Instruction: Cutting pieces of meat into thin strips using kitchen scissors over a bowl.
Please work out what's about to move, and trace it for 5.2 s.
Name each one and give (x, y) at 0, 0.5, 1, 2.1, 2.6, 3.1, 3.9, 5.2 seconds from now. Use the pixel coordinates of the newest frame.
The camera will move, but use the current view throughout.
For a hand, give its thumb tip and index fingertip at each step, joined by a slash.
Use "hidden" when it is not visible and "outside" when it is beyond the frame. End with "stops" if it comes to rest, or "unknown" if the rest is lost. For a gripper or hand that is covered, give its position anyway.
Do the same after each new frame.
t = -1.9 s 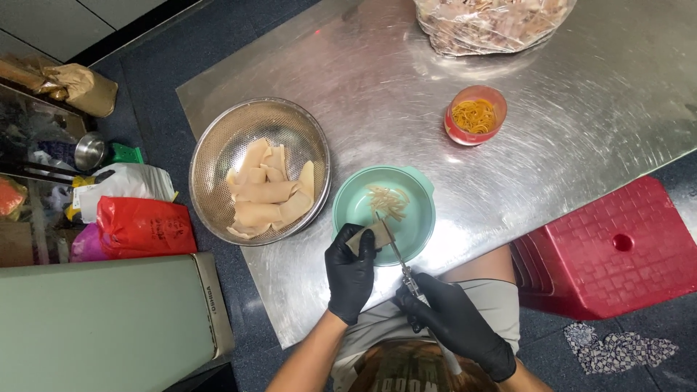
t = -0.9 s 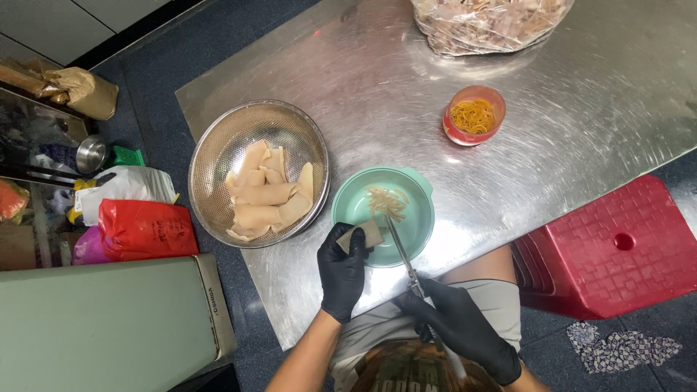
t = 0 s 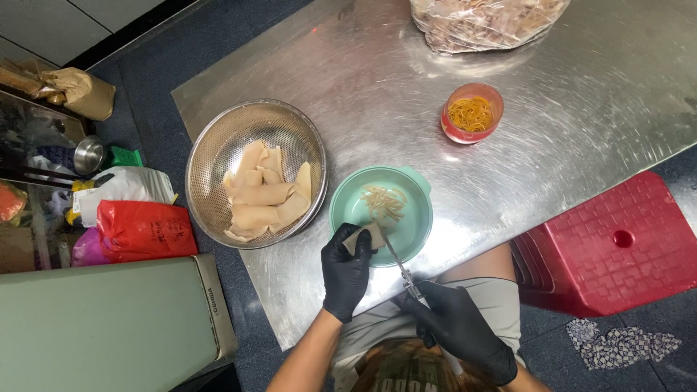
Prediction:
left hand: (366, 232)/(370, 239) (370, 232)/(376, 236) (367, 230)/(372, 237) (377, 238)/(382, 248) (357, 236)/(361, 246) (365, 237)/(369, 245) (358, 233)/(362, 244) (369, 235)/(373, 243)
right hand: (400, 300)/(401, 306) (397, 299)/(399, 299) (402, 301)/(408, 314) (401, 299)/(396, 282) (401, 298)/(400, 286) (404, 299)/(395, 290) (405, 301)/(399, 306) (400, 301)/(400, 306)

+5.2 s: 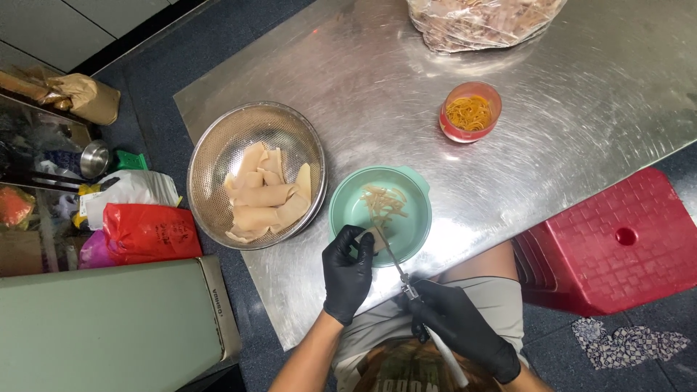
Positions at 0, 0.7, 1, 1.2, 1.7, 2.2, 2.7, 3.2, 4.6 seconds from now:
right hand: (399, 300)/(399, 305) (401, 302)/(396, 302) (401, 300)/(397, 302) (399, 300)/(400, 304) (401, 301)/(406, 312) (403, 301)/(397, 305) (401, 301)/(420, 316) (401, 301)/(398, 306) (398, 300)/(396, 299)

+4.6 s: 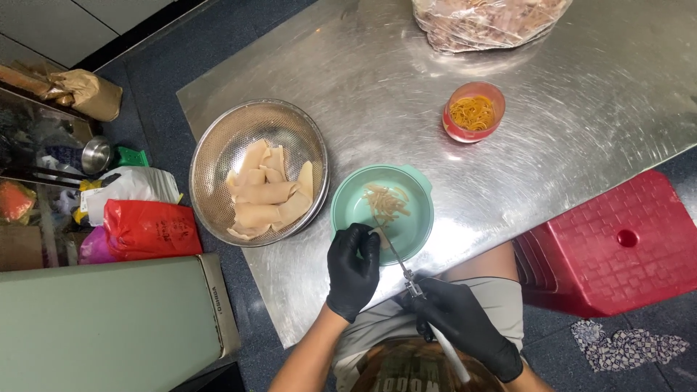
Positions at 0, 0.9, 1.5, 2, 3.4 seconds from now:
left hand: (371, 236)/(374, 240) (367, 234)/(375, 244) (369, 234)/(377, 245) (368, 234)/(377, 246) (373, 241)/(388, 236)
right hand: (401, 299)/(399, 298) (410, 303)/(398, 305) (409, 302)/(399, 305) (409, 302)/(399, 303) (415, 306)/(401, 317)

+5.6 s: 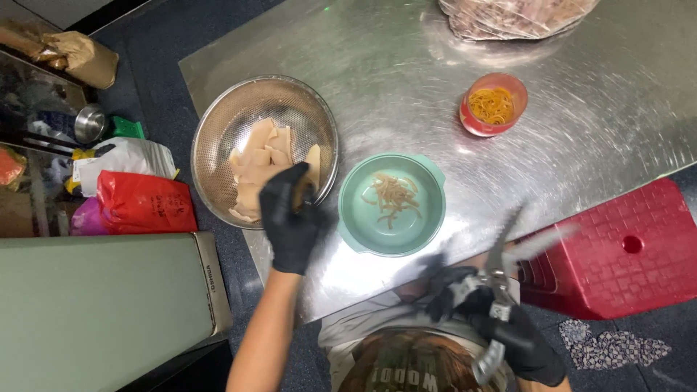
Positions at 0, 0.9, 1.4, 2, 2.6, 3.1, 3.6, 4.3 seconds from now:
long pale meat piece: hidden hidden hidden hidden (253, 130) (317, 153) stops
oblong pale meat piece: hidden hidden hidden hidden hidden (257, 135) (233, 126) hidden
left hand: (313, 185)/(308, 167) (233, 159)/(232, 138) (311, 156)/(310, 159) (276, 146)/(270, 139) (235, 132)/(233, 119) (264, 136)/(248, 126) (236, 118)/(227, 102) (255, 144)/(236, 126)

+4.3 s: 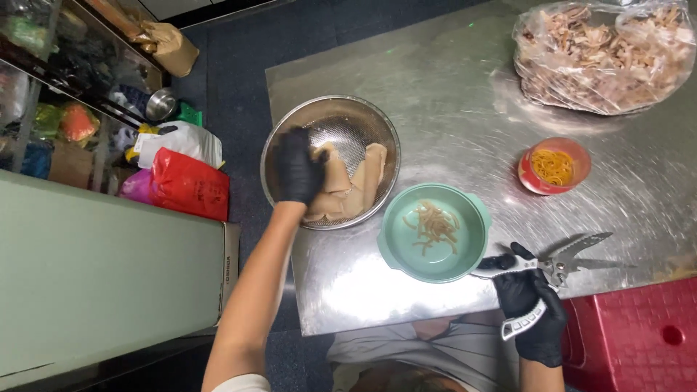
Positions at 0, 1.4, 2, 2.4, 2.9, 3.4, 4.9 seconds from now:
kitchen scissors: (553, 268) (561, 270) (539, 283) (529, 272) (500, 249) (485, 252) (456, 284)
long pale meat piece: (372, 173) (369, 149) (398, 228) (428, 246) (444, 267) (428, 268) (408, 255)
left hand: (324, 152)/(313, 133) (361, 133)/(360, 141) (383, 200)/(396, 183) (437, 248)/(439, 246) (458, 280)/(455, 251) (442, 273)/(441, 269) (406, 234)/(408, 226)
right hand: (539, 280)/(513, 244) (538, 285)/(510, 252) (489, 292)/(490, 270) (472, 276)/(475, 264) (447, 268)/(466, 273) (437, 273)/(459, 265) (431, 300)/(446, 279)

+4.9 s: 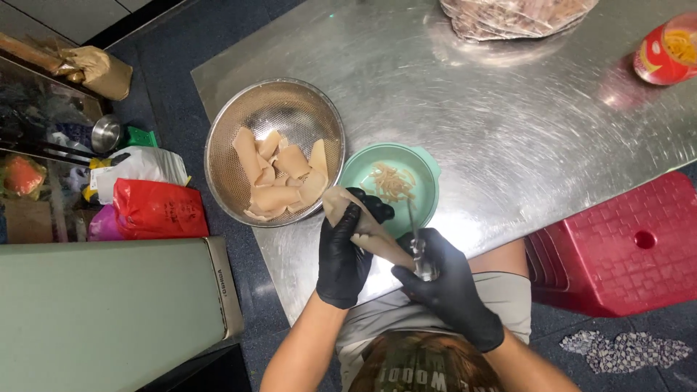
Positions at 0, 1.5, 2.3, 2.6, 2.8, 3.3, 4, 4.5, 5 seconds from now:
kitchen scissors: (417, 246) (452, 202) (433, 197) (466, 196) (449, 182) (465, 205) (463, 228) (460, 249) (467, 225)
long pale meat piece: (367, 229) (390, 224) (243, 139) (316, 163) stops
wide pale meat piece: (292, 161) (292, 161) (292, 161) (304, 166) (312, 169) (333, 176) (404, 258) (402, 241) (404, 262)
metal colander: (274, 152) (274, 152) (274, 152) (274, 152) (274, 152) (290, 162) (302, 168) stops
green plastic bowl: (389, 191) (389, 191) (389, 191) (389, 191) (389, 191) (408, 226) (413, 223) stops
left hand: (357, 209)/(358, 200) (383, 233)/(357, 212) (271, 156)/(259, 138) (301, 168)/(304, 143) (303, 155)/(305, 154) (331, 169)/(318, 142) (414, 248)/(409, 223) (400, 250)/(400, 233) (394, 258)/(404, 256)
right hand: (395, 268)/(407, 243) (389, 213)/(396, 214) (403, 222)/(403, 196) (444, 209)/(450, 188) (439, 197)/(452, 179) (460, 225)/(463, 209) (424, 263)/(419, 226) (414, 259)/(421, 254) (414, 249)/(425, 239)

